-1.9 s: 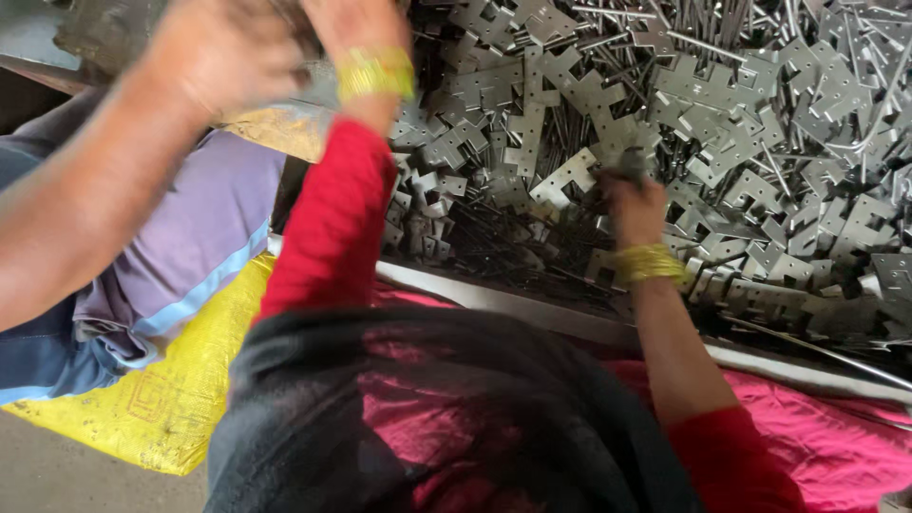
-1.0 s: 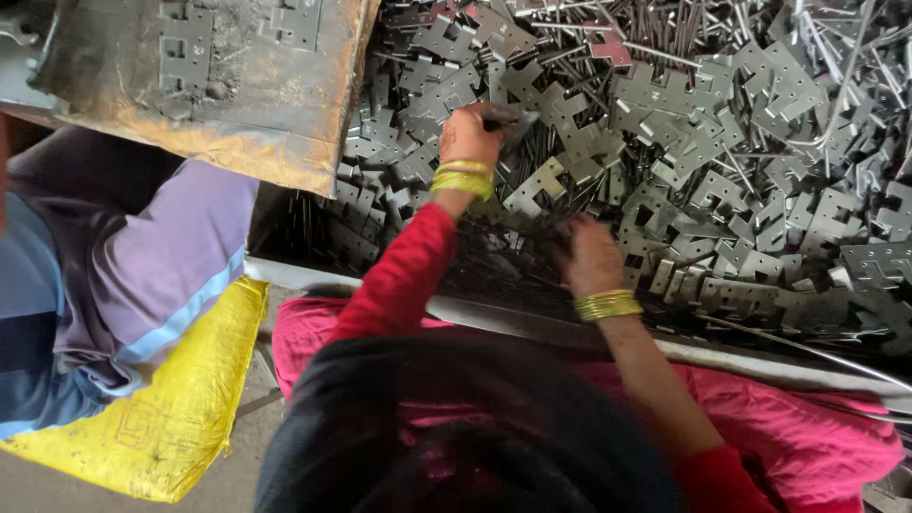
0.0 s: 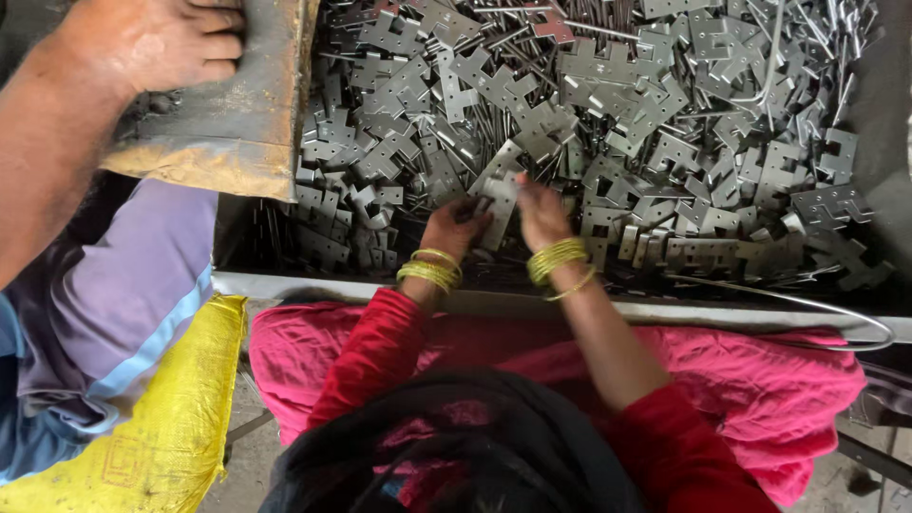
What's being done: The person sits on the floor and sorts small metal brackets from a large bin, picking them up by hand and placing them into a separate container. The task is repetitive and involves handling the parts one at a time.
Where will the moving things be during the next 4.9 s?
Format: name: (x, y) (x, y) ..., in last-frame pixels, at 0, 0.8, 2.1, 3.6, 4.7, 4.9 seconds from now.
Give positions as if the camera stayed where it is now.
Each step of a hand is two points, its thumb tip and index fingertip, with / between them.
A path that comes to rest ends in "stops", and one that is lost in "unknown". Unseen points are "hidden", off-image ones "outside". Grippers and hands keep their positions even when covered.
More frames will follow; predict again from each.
notched steel hinge leaf: (499, 200) (233, 33) (221, 57) hidden hidden hidden
notched steel hinge leaf: (484, 197) (218, 34) (208, 57) hidden hidden hidden
notched steel hinge leaf: hidden (590, 182) (607, 211) (434, 192) (215, 52) (215, 52)
notched steel hinge leaf: hidden hidden hidden (547, 166) (560, 222) (539, 221)
left hand: (489, 215)/(479, 200) (246, 49)/(195, 34) (471, 180)/(468, 173) (437, 197)/(430, 185) (472, 199)/(465, 189) (461, 188)/(459, 175)
right hand: (535, 184)/(535, 177) (613, 148)/(613, 152) (601, 180)/(599, 179) (556, 181)/(557, 164) (553, 204)/(555, 197) (525, 207)/(536, 211)

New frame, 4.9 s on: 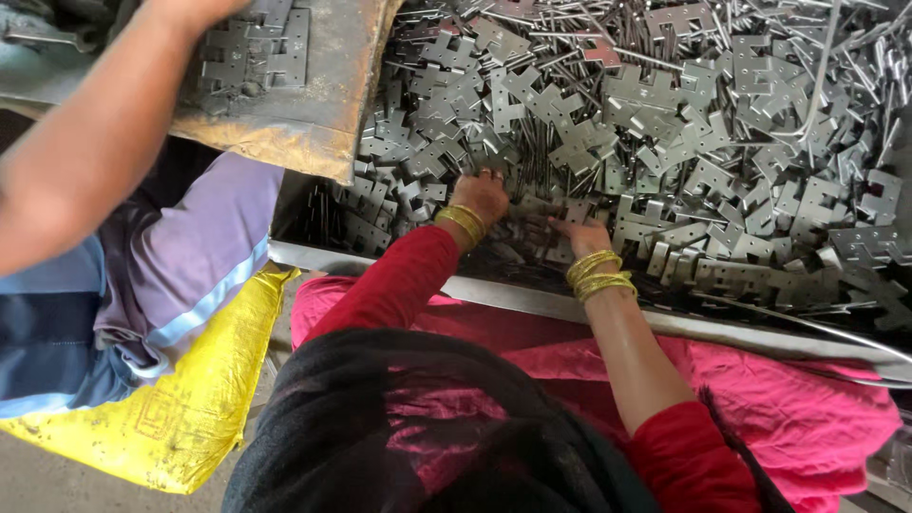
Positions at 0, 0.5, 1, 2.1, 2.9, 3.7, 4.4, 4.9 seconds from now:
notched steel hinge leaf: (567, 232) (550, 241) (544, 200) (258, 45) hidden hidden hidden hidden
notched steel hinge leaf: hidden hidden hidden hidden hidden (594, 238) (554, 233) (520, 204)
left hand: (495, 194)/(494, 182) (496, 182)/(507, 172) (527, 227)/(527, 205) (318, 27)/(282, 4) (400, 190)/(398, 180) (510, 170)/(505, 162) (536, 221)/(519, 204) (512, 222)/(506, 208)
right hand: (555, 217)/(566, 223) (551, 212)/(554, 221) (549, 197)/(543, 192) (522, 214)/(542, 193) (500, 194)/(495, 190) (602, 222)/(598, 214) (573, 220)/(571, 229) (616, 223)/(616, 212)

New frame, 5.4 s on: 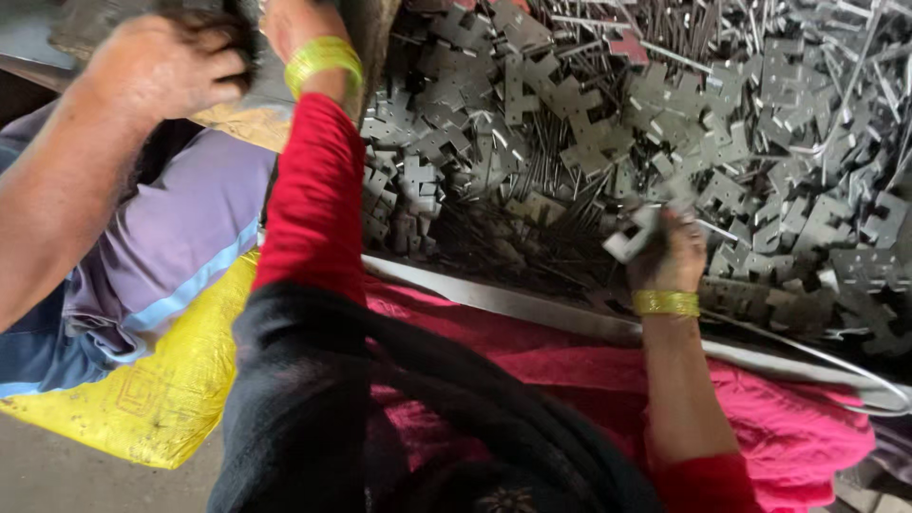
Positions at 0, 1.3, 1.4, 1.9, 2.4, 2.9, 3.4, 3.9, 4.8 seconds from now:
notched steel hinge leaf: (644, 225) (624, 249) (629, 251) (634, 252) (612, 234) (596, 258) (545, 228) (541, 225) (302, 60)
left hand: (328, 12)/(303, 8) (569, 181)/(541, 168) (592, 177)/(557, 163) (580, 161)/(578, 141) (597, 218)/(622, 213) (559, 236)/(601, 211) (529, 236)/(526, 217) (524, 230)/(516, 211) (463, 153)/(469, 134)
right hand: (661, 216)/(661, 200) (622, 224)/(619, 232) (632, 228)/(632, 232) (629, 238)/(629, 235) (668, 227)/(624, 209) (593, 237)/(577, 226) (725, 195)/(761, 172) (705, 236)/(713, 216) (695, 268)/(734, 250)

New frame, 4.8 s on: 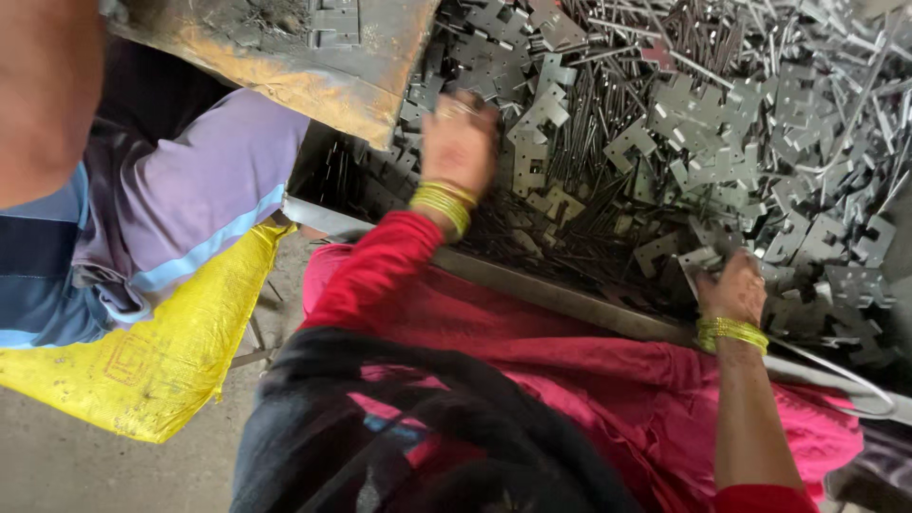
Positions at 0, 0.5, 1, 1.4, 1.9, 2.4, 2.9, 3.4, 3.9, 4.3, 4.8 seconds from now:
notched steel hinge leaf: (705, 258) (720, 254) (628, 205) (593, 230) (598, 227) (604, 224) (576, 216) (553, 215) outside (358, 14) (358, 14)
notched steel hinge leaf: (527, 160) (541, 123) (460, 173) (459, 171) (458, 175) (476, 183) (529, 217) (542, 209) outside (345, 13) (345, 13)
notched steel hinge leaf: hidden hidden hidden hidden hidden hidden hidden hidden (624, 230) (699, 184) (629, 211)
left hand: (476, 142)/(482, 124) (527, 154)/(528, 142) (436, 173)/(431, 177) (439, 169)/(434, 171) (440, 173)/(435, 172) (456, 187)/(452, 181) (541, 224)/(519, 200) (526, 217)/(523, 205) (339, 2)/outside (432, 151)/(421, 110) (512, 135)/(511, 121)
right hand: (688, 275)/(725, 259) (759, 223)/(737, 214) (655, 187)/(642, 178) (603, 235)/(601, 226) (606, 236)/(606, 236) (601, 205)/(592, 209) (572, 209)/(562, 210) (718, 245)/(717, 242) (617, 235)/(643, 207) (697, 177)/(700, 151) (498, 214)/(511, 206)

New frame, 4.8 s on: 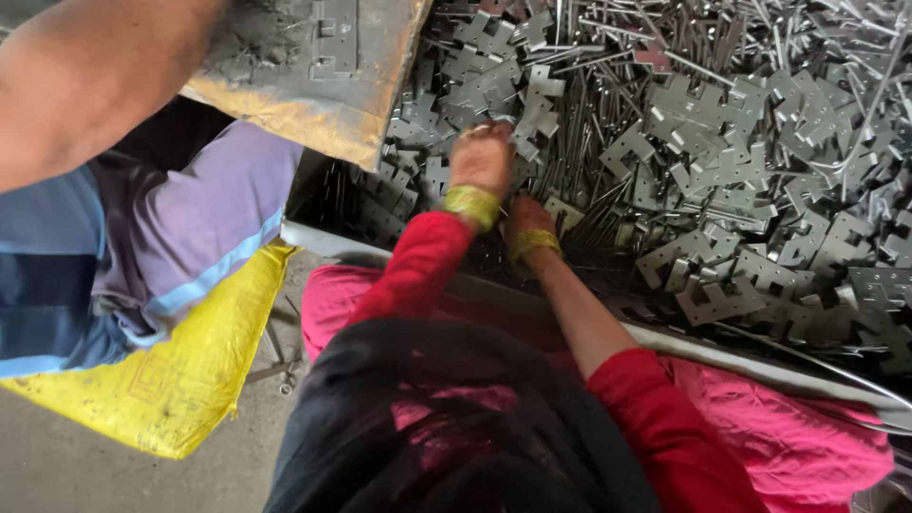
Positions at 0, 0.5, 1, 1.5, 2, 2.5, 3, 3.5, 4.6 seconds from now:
notched steel hinge leaf: (633, 218) (585, 238) (564, 240) (521, 217) (519, 167) (339, 19) hidden hidden hidden
notched steel hinge leaf: hidden hidden hidden hidden (682, 235) (724, 252) hidden hidden (620, 251)
left hand: (511, 145)/(509, 132) (526, 125)/(523, 125) (547, 242)/(534, 228) (523, 237)/(515, 209) (501, 186)/(494, 168) (458, 142)/(432, 97) (467, 224)/(466, 206) (487, 149)/(471, 143) (623, 223)/(619, 205)
right hand: (503, 224)/(515, 215) (592, 221)/(593, 218) (579, 219)/(570, 217) (712, 198)/(761, 169) (687, 250)/(672, 240) (743, 242)/(817, 210) (593, 199)/(597, 216) (593, 197)/(612, 203) (655, 221)/(624, 213)

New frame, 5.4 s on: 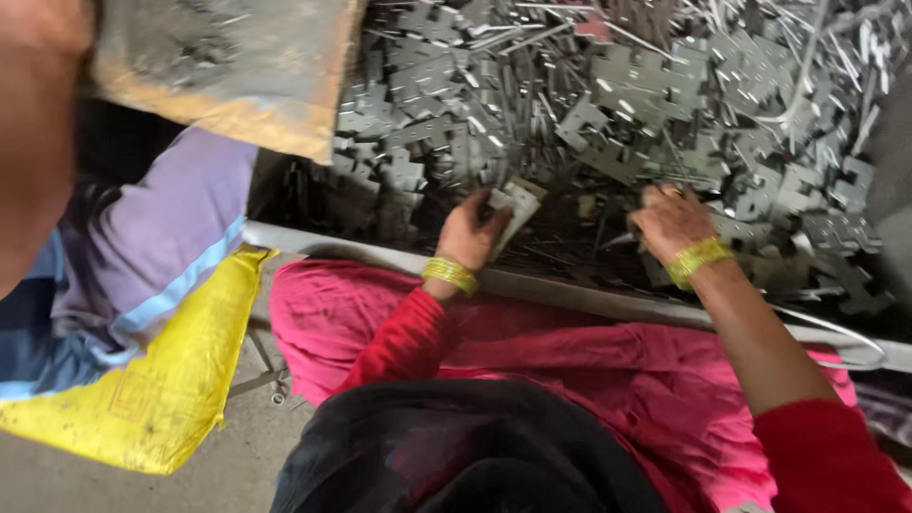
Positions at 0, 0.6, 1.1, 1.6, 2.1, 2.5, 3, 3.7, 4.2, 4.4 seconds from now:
notched steel hinge leaf: (516, 211) (265, 4) (251, 47) hidden hidden hidden hidden hidden hidden hidden
notched steel hinge leaf: hidden (649, 205) (580, 223) (557, 190) (599, 183) (565, 220) (567, 219) (537, 198) (439, 164) (468, 171)
notched steel hinge leaf: hidden hidden (423, 136) (443, 162) (449, 176) (507, 179) (554, 217) (527, 194) (425, 162) (455, 170)
left hand: (503, 211)/(485, 190) (263, 18)/(235, 8) (422, 163)/(424, 155) (431, 166)/(420, 139) (436, 188)/(429, 173) (481, 186)/(478, 170) (556, 248)/(537, 204) (507, 230)/(496, 195) (437, 200)/(410, 181) (454, 204)/(433, 182)
right hand: (644, 234)/(634, 224) (640, 217)/(669, 190) (599, 219)/(601, 208) (572, 196)/(576, 193) (595, 158)/(590, 161) (574, 183)/(563, 180) (579, 199)/(560, 201) (719, 227)/(740, 207) (544, 153)/(552, 149) (562, 156)/(569, 158)

